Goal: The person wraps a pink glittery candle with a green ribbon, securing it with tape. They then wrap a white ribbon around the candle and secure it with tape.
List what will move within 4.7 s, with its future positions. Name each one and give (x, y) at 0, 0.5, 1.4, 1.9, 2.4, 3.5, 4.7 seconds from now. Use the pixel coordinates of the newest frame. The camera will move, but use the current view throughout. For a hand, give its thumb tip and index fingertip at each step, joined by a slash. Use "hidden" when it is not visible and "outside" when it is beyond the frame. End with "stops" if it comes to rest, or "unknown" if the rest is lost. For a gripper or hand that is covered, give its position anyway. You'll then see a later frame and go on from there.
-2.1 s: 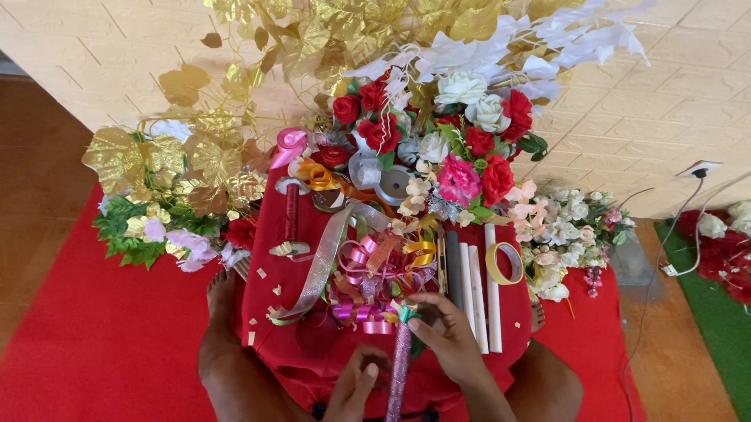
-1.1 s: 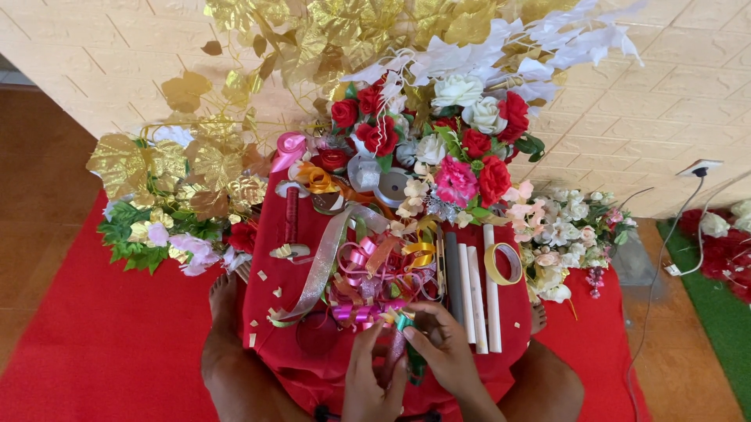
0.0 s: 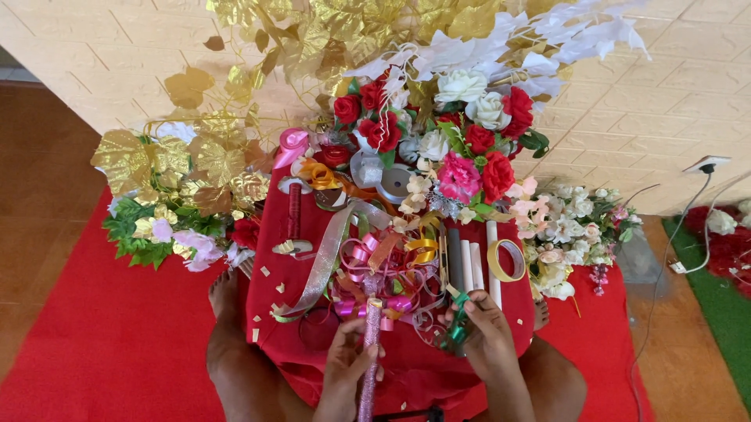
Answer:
pink glittery candle: (370, 358) (331, 355) (325, 357) (368, 363) (361, 356) (315, 366) (324, 350)
curled green ribbon: (456, 322) (470, 326) (459, 324) (432, 332) (442, 307) (438, 271) (438, 271)
left hand: (377, 346)/(369, 324) (329, 337)/(330, 314) (315, 336)/(322, 323) (369, 348)/(368, 329) (354, 326)/(367, 307) (304, 346)/(312, 332) (327, 349)/(333, 329)
right hand: (468, 304)/(469, 303) (486, 299)/(488, 299) (472, 300)/(475, 302) (437, 318)/(434, 311) (464, 302)/(467, 296) (451, 293)/(453, 281) (362, 408)/(356, 376)

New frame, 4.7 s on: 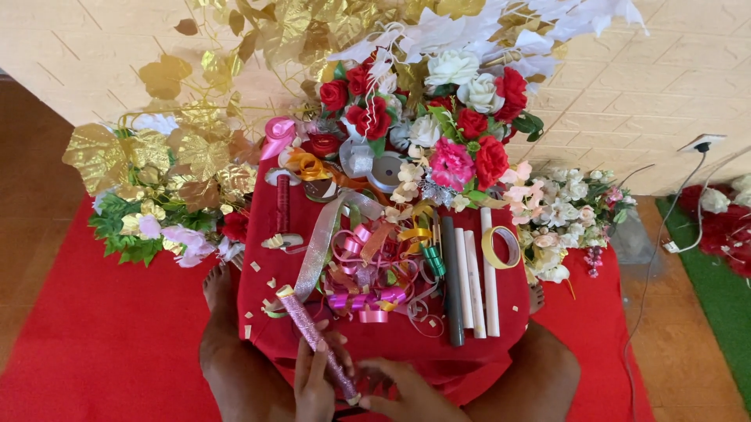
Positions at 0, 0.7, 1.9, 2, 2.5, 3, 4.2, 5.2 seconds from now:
pink glittery candle: (318, 345) (312, 351) (376, 292) (385, 288) (393, 287) (317, 252) (329, 267) (373, 322)
curled green ribbon: (433, 261) (433, 261) hidden hidden hidden (372, 261) hidden (342, 257)
thin pinkish-white ribbon: (424, 313) (418, 311) (431, 314) (431, 311) (442, 291) (526, 268) (530, 312) (423, 305)
left hand: (321, 343)/(327, 322) (321, 350)/(322, 331) (412, 321)/(398, 293) (422, 317)/(407, 298) (421, 308)/(410, 295) (353, 258)/(340, 251) (362, 268)/(352, 254) (407, 341)/(397, 329)
right hand: (358, 402)/(351, 370) (420, 296)/(418, 280) (458, 312)/(446, 300) (456, 311)/(445, 300) (472, 298)/(463, 276) (618, 322)/(645, 299) (555, 345)/(555, 308) (436, 325)/(431, 290)

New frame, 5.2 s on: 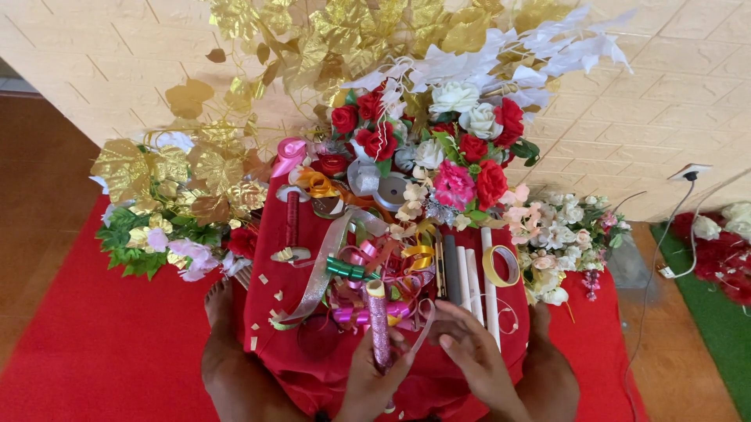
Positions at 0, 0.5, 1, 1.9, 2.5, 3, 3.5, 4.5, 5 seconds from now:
pink glittery candle: (380, 334) (388, 335) (388, 337) (396, 341) (397, 346) (399, 346) (398, 346) (391, 340) (390, 342)
thin pinkish-white ribbon: (432, 314) (463, 307) (466, 301) stops
left hand: (413, 354)/(404, 342) (414, 370)/(409, 358) (412, 368)/(405, 359) (412, 367)/(395, 347) (416, 373)/(393, 352) (418, 367)/(385, 331) (408, 352)/(402, 326) (399, 348)/(393, 316) (399, 350)/(392, 315)
right hand: (442, 337)/(437, 303) (414, 373)/(415, 369) (413, 364)/(413, 363) (412, 322)/(415, 318) (406, 320)/(410, 314) (413, 322)/(413, 307) (413, 321)/(416, 312) (404, 327)/(404, 321) (403, 329)/(403, 315)

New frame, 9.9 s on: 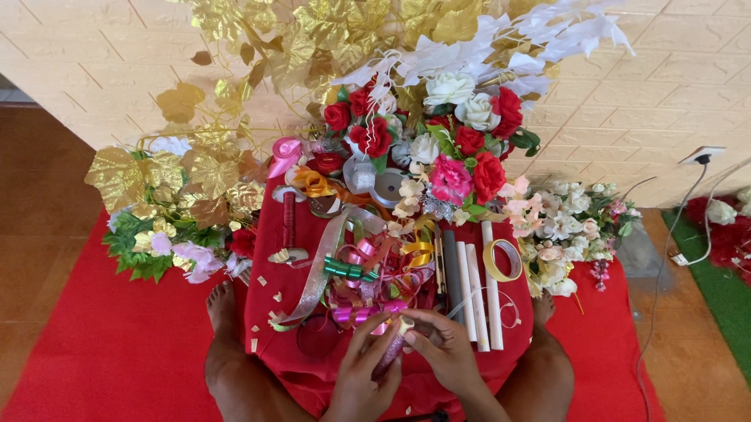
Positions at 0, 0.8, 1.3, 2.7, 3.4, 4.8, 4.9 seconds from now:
pink glittery candle: (391, 349) (391, 348) (397, 345) (397, 336) (394, 333) (408, 344) (407, 347)
thin pinkish-white ribbon: (467, 299) (468, 299) (505, 310) (505, 315) stops
left hand: (399, 357)/(395, 317) (401, 360)/(397, 315) (390, 379)/(392, 351) (396, 371)/(390, 343) (394, 366)/(395, 344) unknown
right hand: (407, 335)/(401, 311) (408, 331)/(404, 309) (438, 317)/(433, 292) (417, 299)/(412, 279) (424, 300)/(423, 303) (425, 313)/(431, 317) (425, 315)/(431, 318)

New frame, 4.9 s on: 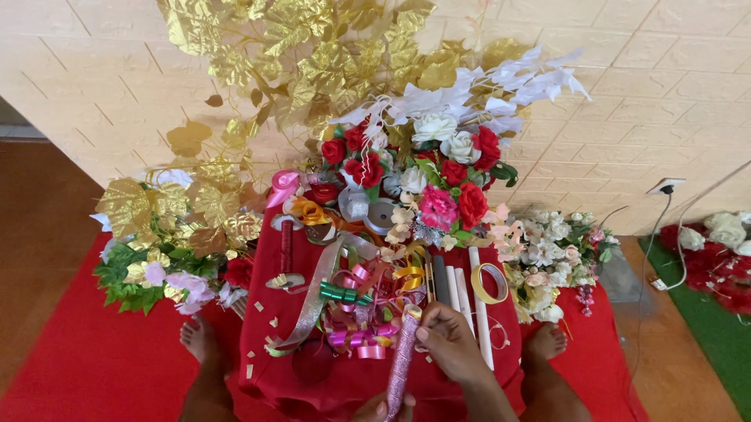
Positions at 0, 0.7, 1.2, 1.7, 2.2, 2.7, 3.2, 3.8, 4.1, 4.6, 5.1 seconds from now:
pink glittery candle: (400, 363) (390, 350) (398, 353) (399, 356) (404, 362) (400, 371) (397, 387) (395, 380) (395, 376) (402, 382) (399, 381)
thin pinkish-white ribbon: (494, 332) (491, 331) (493, 329) (493, 330) (493, 329) (480, 324) (478, 321) (480, 321) (478, 321) stops
right hand: (417, 332)/(423, 335) (410, 319)/(412, 325) (417, 321)/(420, 326) (414, 322)/(419, 326) (398, 339)/(401, 342) (381, 357)/(380, 351) (386, 351)/(391, 355) (389, 344)/(399, 353) (389, 343)/(395, 350) (388, 341)/(398, 348) (388, 344)/(401, 346)

